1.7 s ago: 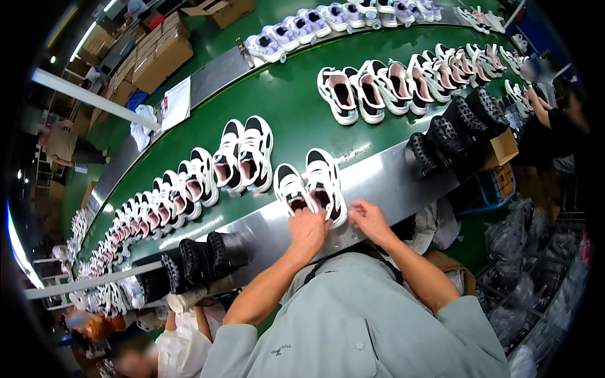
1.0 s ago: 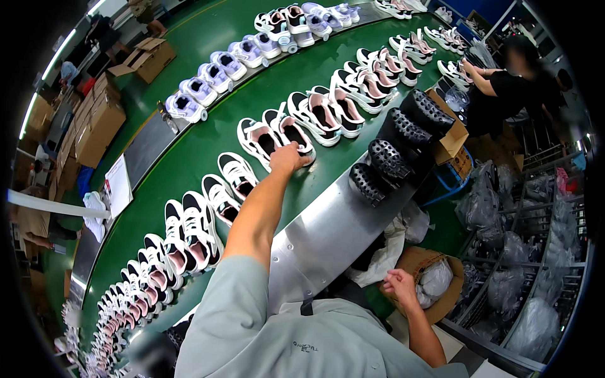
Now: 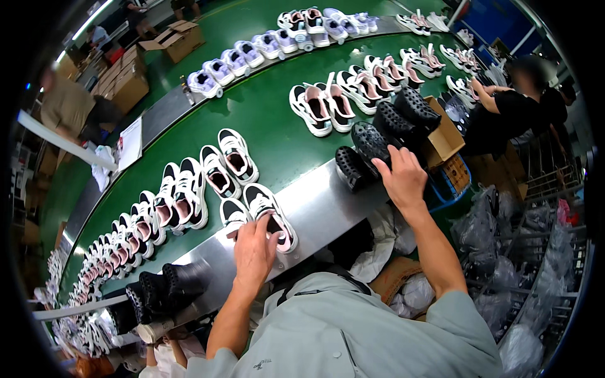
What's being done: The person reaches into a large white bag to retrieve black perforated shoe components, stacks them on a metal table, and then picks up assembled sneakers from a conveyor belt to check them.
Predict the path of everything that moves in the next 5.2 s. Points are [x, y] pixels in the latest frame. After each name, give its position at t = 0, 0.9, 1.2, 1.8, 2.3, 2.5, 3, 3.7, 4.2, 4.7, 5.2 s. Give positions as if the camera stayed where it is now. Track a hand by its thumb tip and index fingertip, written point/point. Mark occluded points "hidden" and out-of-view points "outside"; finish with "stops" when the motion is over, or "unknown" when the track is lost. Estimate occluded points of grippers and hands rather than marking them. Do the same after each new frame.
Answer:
black and white sneaker: [236, 221] [242, 229] [242, 229] [242, 229] [258, 218] [261, 212] [261, 212] [266, 206] [266, 218] [269, 217] [272, 213]
black and white sneaker: [270, 215] [267, 216] [288, 213] [293, 201] [282, 213] [274, 219] [242, 219] stops
black perforated shoe insert: [372, 143] [294, 231] [303, 215] hidden hidden hidden hidden hidden hidden hidden hidden
black perforated shoe insert: [176, 283] [176, 283] [176, 283] [176, 283] [176, 283] [176, 283] [188, 240] [284, 245] [277, 227] hidden hidden
left hand: [281, 240]/[269, 216] [271, 208]/[266, 207] [298, 207]/[294, 205] [300, 218]/[284, 206] [263, 239]/[252, 227] [189, 283]/[179, 282] [206, 269]/[187, 266] [265, 223]/[251, 217] [269, 217]/[268, 216] [279, 237]/[262, 220] [269, 229]/[261, 220]
right hand: [373, 167]/[387, 153] [307, 234]/[321, 233] [301, 224]/[308, 219] [307, 205]/[316, 199] [307, 218]/[318, 208] [305, 228]/[317, 222] [233, 242]/[237, 240] [292, 256]/[308, 243] [283, 235]/[284, 219] [280, 217]/[278, 205] [277, 226]/[264, 215]

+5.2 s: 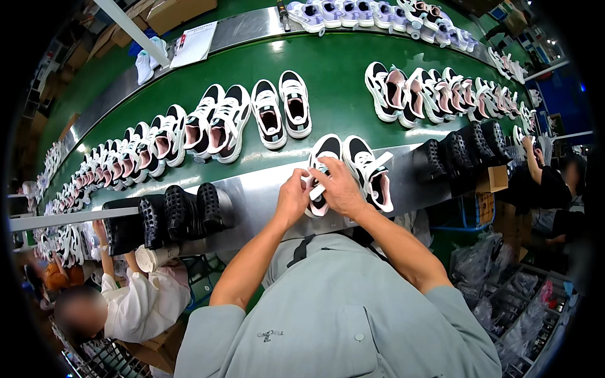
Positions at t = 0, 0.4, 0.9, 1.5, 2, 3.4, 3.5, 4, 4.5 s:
black and white sneaker: [322, 173] [325, 172] [324, 172] [326, 189] [329, 196] [294, 170] stops
black and white sneaker: [369, 174] [369, 174] [369, 174] [369, 174] [369, 174] [389, 170] [392, 171] [390, 173] [379, 168]
left hand: [311, 188]/[306, 175] [321, 188]/[326, 182] [328, 207]/[331, 200] [308, 220]/[301, 202] [299, 199]/[312, 170] [355, 179]/[350, 171] [357, 181]/[352, 173] [367, 193]/[372, 185] [365, 192]/[355, 189]
right hand: [325, 188]/[317, 172] [347, 182]/[351, 179] [348, 178]/[352, 181] [347, 201]/[344, 190] [349, 204]/[349, 207] [377, 182]/[380, 166] [374, 187]/[375, 173] [372, 193]/[375, 195] [362, 196]/[363, 195]

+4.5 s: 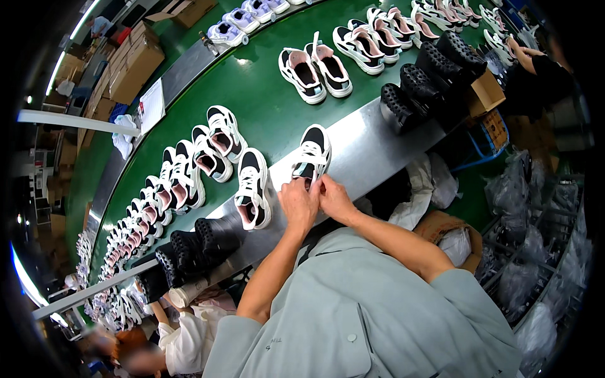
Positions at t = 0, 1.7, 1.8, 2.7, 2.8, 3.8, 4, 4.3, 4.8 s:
black and white sneaker: [252, 188] [266, 179] [272, 173] [248, 123] stops
black and white sneaker: [311, 159] [297, 165] [296, 158] [268, 103] stops
black and white sneaker: [302, 76] [302, 76] [302, 76] [290, 75] [294, 73] [316, 140] stops
black and white sneaker: [330, 69] [330, 69] [330, 69] [321, 67] [327, 67] [367, 101] [367, 101] [348, 134] [357, 134]
black perforated shoe insert: hidden [423, 83] [423, 83] [423, 83] [423, 83] [386, 157] [378, 183] [365, 176] [365, 148]
left hand: [317, 184]/[307, 184] [278, 215]/[284, 198] [301, 210]/[303, 190] [336, 96]/[323, 90] [339, 92]/[325, 90] [376, 178]/[377, 138] [374, 203]/[375, 182] [340, 141]/[333, 127] [357, 142]/[349, 115]
right hand: [317, 188]/[321, 185] [310, 181]/[309, 168] [310, 173]/[306, 156] [422, 176]/[425, 172] [436, 160]/[444, 154] [396, 168]/[400, 146] [381, 197]/[391, 181] [378, 182]/[391, 182] [370, 157]/[377, 146]

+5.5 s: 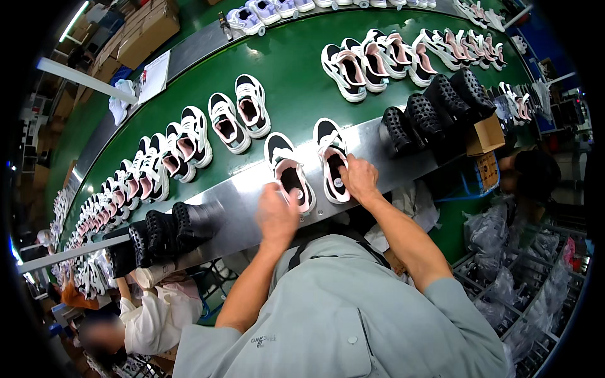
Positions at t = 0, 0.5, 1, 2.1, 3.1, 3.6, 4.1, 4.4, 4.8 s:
black and white sneaker: [288, 173] [293, 164] [291, 161] [297, 162] [286, 164] [270, 89] [270, 96] stops
black and white sneaker: [333, 161] [322, 160] [331, 150] [331, 150] [313, 157] [298, 85] stops
black and white sneaker: [343, 73] [343, 73] [343, 73] [343, 73] [343, 73] [343, 73] [330, 73] [335, 92] [280, 154]
black and white sneaker: [367, 66] [367, 66] [367, 66] [367, 66] [367, 66] [367, 66] [354, 62] [374, 89] [325, 147]
black perforated shoe insert: [183, 224] [183, 224] [156, 214] [313, 178] hidden hidden hidden hidden hidden
left hand: [295, 191]/[279, 179] [228, 214]/[221, 208] [175, 235]/[154, 237] [301, 161]/[299, 155] [326, 215]/[323, 188] [302, 114]/[294, 101] [295, 185]/[295, 180] [317, 153]/[303, 126] [324, 167]/[317, 144]
right hand: [340, 167]/[348, 164] [339, 180]/[351, 176] [275, 199]/[281, 185] [320, 188]/[333, 184] [332, 177]/[331, 171] [346, 139]/[351, 119] [346, 97]/[348, 84] [358, 132]/[363, 116] [325, 203]/[322, 191]

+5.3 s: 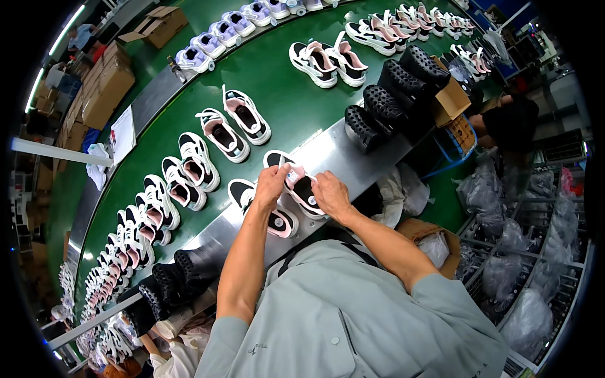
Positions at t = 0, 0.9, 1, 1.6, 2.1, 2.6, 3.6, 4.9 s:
black and white sneaker: [264, 209] [264, 209] [264, 209] [264, 209] [270, 200] [291, 178] [291, 178] [297, 183]
black and white sneaker: [295, 184] [299, 182] [300, 181] [315, 170] [314, 169] [304, 180] [298, 167] [298, 167]
black perforated shoe insert: [361, 126] [361, 130] [331, 187] [327, 179] hidden hidden hidden hidden
black perforated shoe insert: hidden [191, 263] [191, 263] [191, 263] [191, 263] [192, 262] [299, 224] hidden
left hand: [290, 167]/[291, 178] [292, 171]/[287, 180] [295, 169]/[290, 179] [325, 189]/[298, 163] [307, 231]/[291, 225] [202, 270]/[189, 272] [280, 195]/[285, 197] [277, 173]/[279, 172]
right hand: [315, 184]/[318, 183] [370, 150]/[385, 148] [348, 186]/[362, 186] [331, 186]/[337, 172] [326, 177]/[331, 167] [334, 181]/[347, 180] [310, 238]/[317, 210] [305, 193]/[311, 177]

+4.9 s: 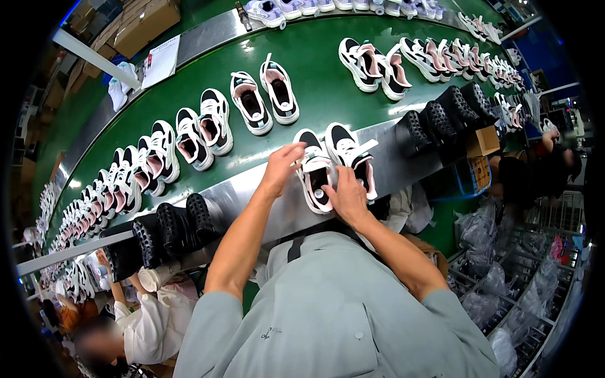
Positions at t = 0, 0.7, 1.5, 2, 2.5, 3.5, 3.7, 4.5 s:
black and white sneaker: [315, 171] [314, 168] [308, 164] [315, 180] [326, 187] [328, 194] [330, 197] [306, 164]
left hand: [299, 155]/[300, 155] [302, 181]/[300, 161] [316, 181]/[319, 172] [314, 207]/[308, 189] [316, 210]/[320, 199] [305, 189]/[312, 165] [308, 193]/[317, 167] [300, 187]/[291, 172]
right hand: [321, 185]/[333, 170] [331, 167]/[319, 158] [335, 162]/[329, 163] [326, 168]/[321, 167] [341, 174]/[340, 177] [327, 187]/[332, 186] [325, 190]/[332, 187] [316, 180]/[317, 176]

